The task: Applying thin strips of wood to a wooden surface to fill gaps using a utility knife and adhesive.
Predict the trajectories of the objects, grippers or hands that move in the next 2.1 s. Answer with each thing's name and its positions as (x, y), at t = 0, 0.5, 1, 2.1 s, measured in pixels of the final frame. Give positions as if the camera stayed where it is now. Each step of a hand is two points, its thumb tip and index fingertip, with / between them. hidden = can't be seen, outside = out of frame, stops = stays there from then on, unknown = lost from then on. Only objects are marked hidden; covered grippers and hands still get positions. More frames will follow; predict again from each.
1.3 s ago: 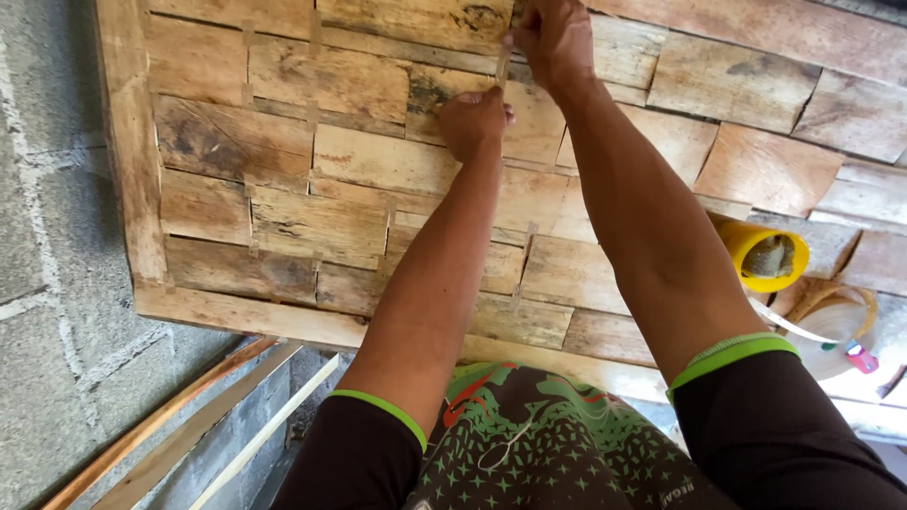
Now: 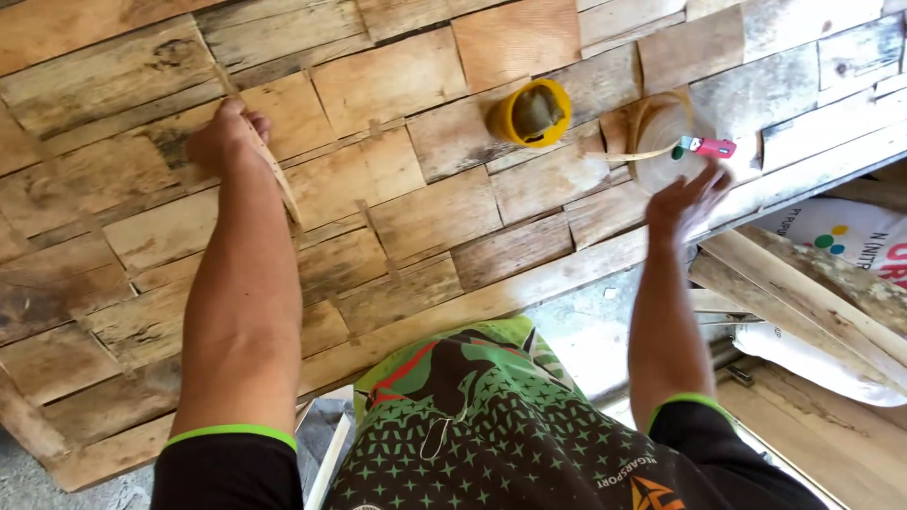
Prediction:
red utility knife: (710, 146) (703, 152) (710, 169) (265, 80)
thin wood strip: (276, 170) (277, 164) (276, 131) (275, 154)
left hand: (236, 98)/(242, 110) (237, 94)/(239, 101) (247, 87)/(257, 94) (242, 97)/(252, 100)
right hand: (677, 176)/(695, 156) (709, 162)/(709, 159) (721, 188)/(722, 171) (279, 94)/(259, 67)

